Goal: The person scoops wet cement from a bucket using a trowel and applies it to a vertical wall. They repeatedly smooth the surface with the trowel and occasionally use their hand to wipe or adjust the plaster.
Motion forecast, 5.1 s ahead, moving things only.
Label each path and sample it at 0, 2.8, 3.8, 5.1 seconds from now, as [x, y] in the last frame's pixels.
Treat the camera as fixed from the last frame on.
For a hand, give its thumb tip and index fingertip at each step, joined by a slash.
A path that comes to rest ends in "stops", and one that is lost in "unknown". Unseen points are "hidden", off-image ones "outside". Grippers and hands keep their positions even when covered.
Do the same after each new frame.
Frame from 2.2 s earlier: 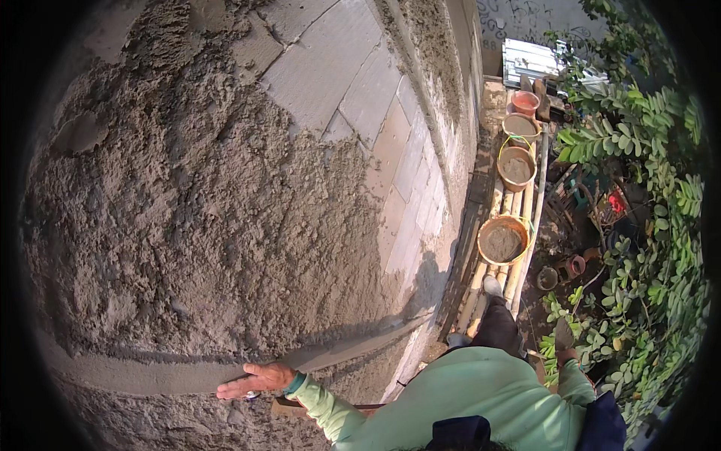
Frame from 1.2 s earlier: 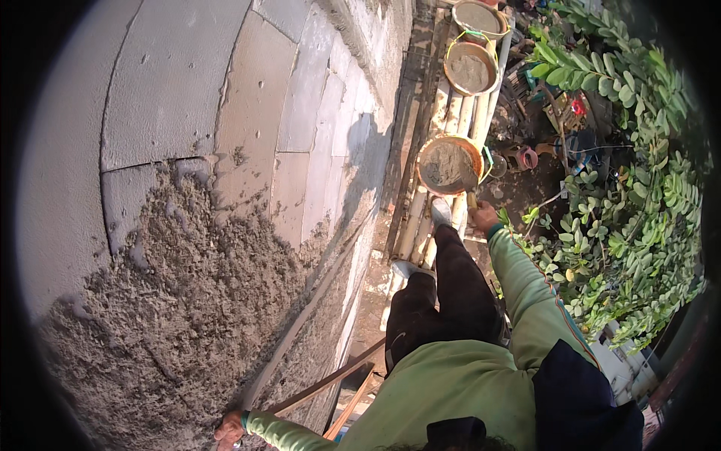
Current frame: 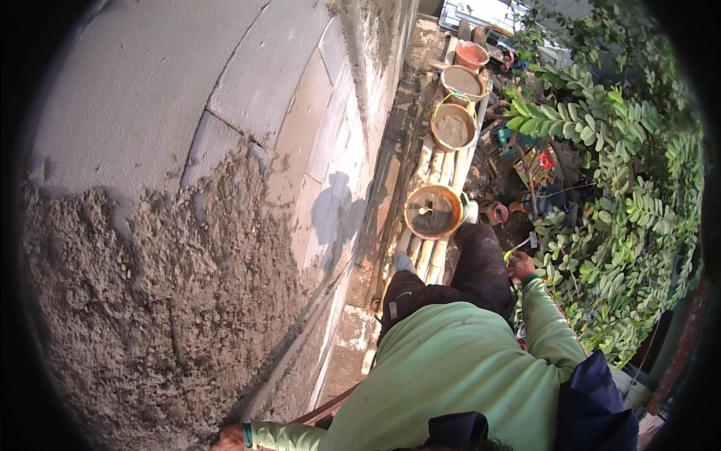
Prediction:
red plastic water bucket: [471, 55] [465, 50] [514, 90] [483, 221]
clear plastic scoop: hidden [464, 52] [509, 103] [470, 219]
right hand: [509, 259]/[510, 257] [474, 58]/[476, 60] [544, 141]/[549, 135] [503, 248]/[506, 244]

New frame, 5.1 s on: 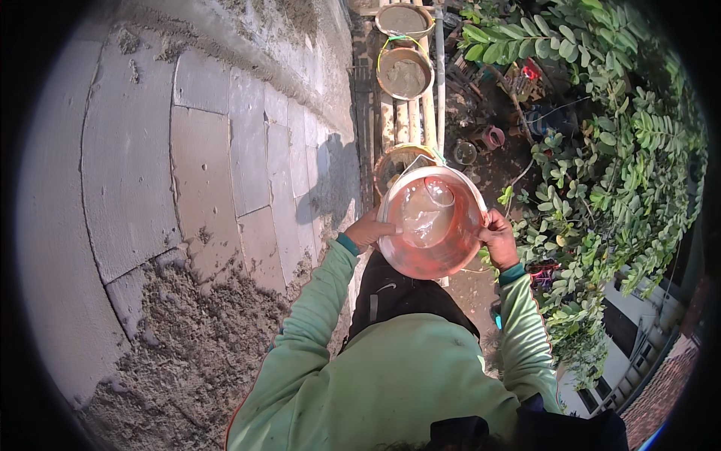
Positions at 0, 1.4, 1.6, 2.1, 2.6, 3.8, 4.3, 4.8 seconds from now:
red plastic water bucket: [433, 222] [355, 244] [361, 237] [410, 242] [430, 257] [424, 121] [350, 244] [359, 317]
clear plastic scoop: [428, 205] [372, 232] [373, 223] [404, 236] [425, 258] [416, 125] [342, 244] [358, 312]
left hand: [395, 228]/[395, 202] [342, 274]/[337, 260] [349, 270]/[345, 253] [391, 267]/[382, 239] [386, 285]/[355, 263] [287, 437]/[287, 425] [283, 432]/[287, 423] [373, 335]/[379, 329]
right hand: [477, 229]/[480, 224] [393, 218]/[392, 223] [389, 229]/[393, 227] [406, 227]/[399, 196] [452, 264]/[465, 263] [442, 108]/[448, 116] [371, 252]/[373, 250] [388, 341]/[376, 336]

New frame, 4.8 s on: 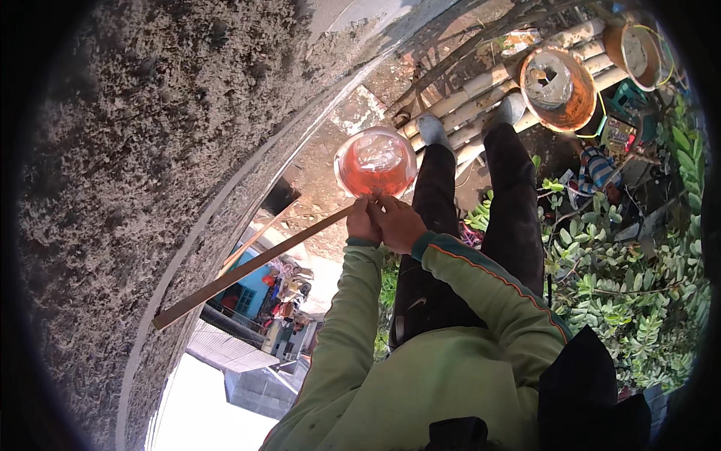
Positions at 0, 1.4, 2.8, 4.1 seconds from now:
steel trowel with wooden handle: [544, 77] [555, 95] hidden [568, 77]
red plastic water bucket: [375, 165] [430, 150] [430, 150] hidden
left hand: [362, 195]/[374, 191] [439, 198]/[428, 165] [436, 200]/[424, 169] [515, 92]/[510, 94]
right hand: [384, 226]/[373, 206] [538, 113]/[536, 116] [535, 74]/[538, 74] [566, 91]/[565, 90]

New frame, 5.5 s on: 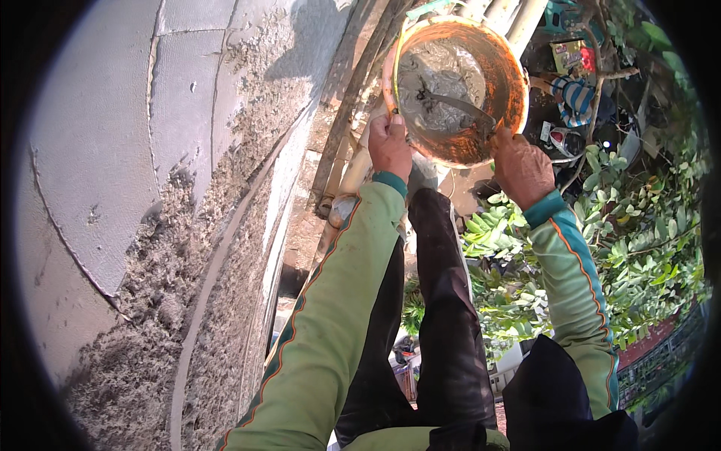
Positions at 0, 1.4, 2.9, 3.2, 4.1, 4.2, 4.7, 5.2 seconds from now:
steel trowel with wooden handle: [473, 113] [493, 87] [490, 132] [468, 136] [461, 102] [471, 108] [485, 82] [445, 131]
left hand: [400, 115]/[399, 116] [407, 107]/[401, 108] [406, 108]/[399, 114] [405, 108]/[398, 114] [411, 107]/[404, 111] [411, 107]/[404, 111] [416, 104]/[404, 114] [409, 106]/[405, 112]
right hand: [500, 145]/[505, 137] [498, 97]/[511, 97] [507, 165]/[507, 162] [476, 162]/[479, 161] [476, 122]/[481, 122] [493, 119]/[494, 115] [502, 102]/[505, 99] [442, 119]/[442, 129]

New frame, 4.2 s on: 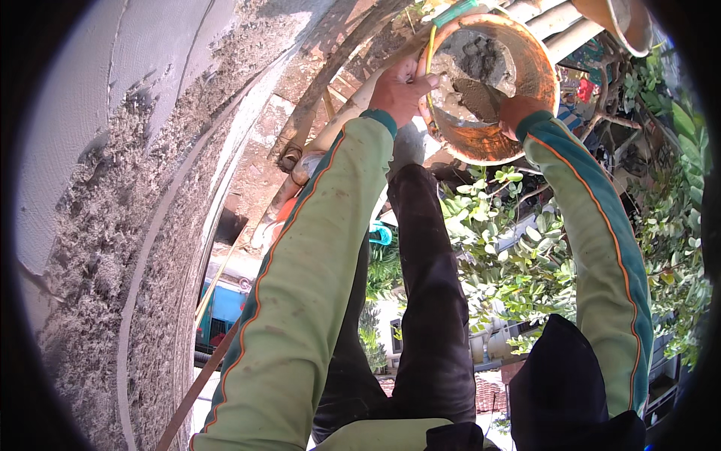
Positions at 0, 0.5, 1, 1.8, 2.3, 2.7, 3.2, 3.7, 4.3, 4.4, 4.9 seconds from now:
steel trowel with wooden handle: [487, 101] [510, 83] [456, 115] [463, 106] [512, 63] [478, 116] [513, 105] [469, 117] [479, 113] [504, 69] [468, 116]
right hand: [506, 120]/[506, 116] [521, 109]/[523, 107] [456, 102]/[454, 112] [467, 114]/[473, 128] [525, 79]/[528, 79] [490, 144]/[492, 143] [506, 113]/[506, 125] [475, 149]/[477, 141] [492, 138]/[499, 130] [516, 119]/[525, 113] [469, 142]/[473, 139]

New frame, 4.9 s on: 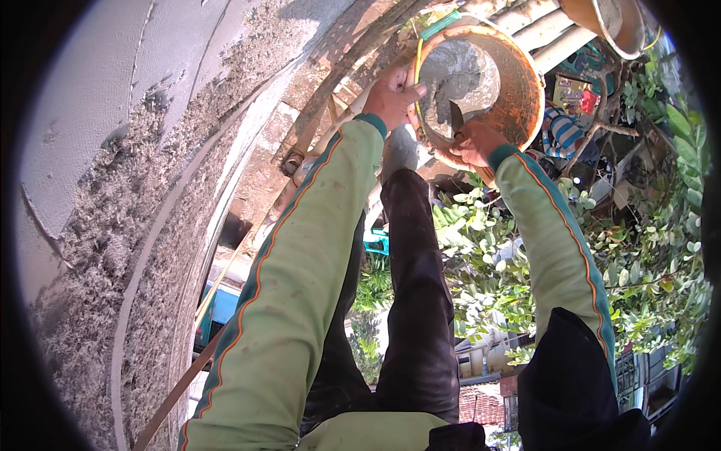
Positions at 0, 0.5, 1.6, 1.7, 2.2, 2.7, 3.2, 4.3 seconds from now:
steel trowel with wooden handle: [457, 124] [479, 104] [450, 120] [462, 117] [450, 169] [349, 374] [323, 438] [361, 311]
orange cement bucket with green grip: [477, 97] [476, 96] [475, 97] [476, 97] [430, 173] [283, 281] [232, 329] [310, 362]
left hand: [426, 88]/[417, 89] [423, 89]/[418, 86] [430, 112]/[426, 104] [431, 113]/[426, 98] [364, 251]/[358, 202] [266, 359]/[253, 325] [251, 371]/[250, 368] [364, 392]/[318, 365]
right hand: [458, 148]/[463, 146] [486, 133]/[488, 131] [453, 143]/[452, 145] [465, 147]/[464, 154] [455, 171]/[466, 160] [380, 410]/[388, 373] [242, 424]/[252, 406] [430, 367]/[447, 295]

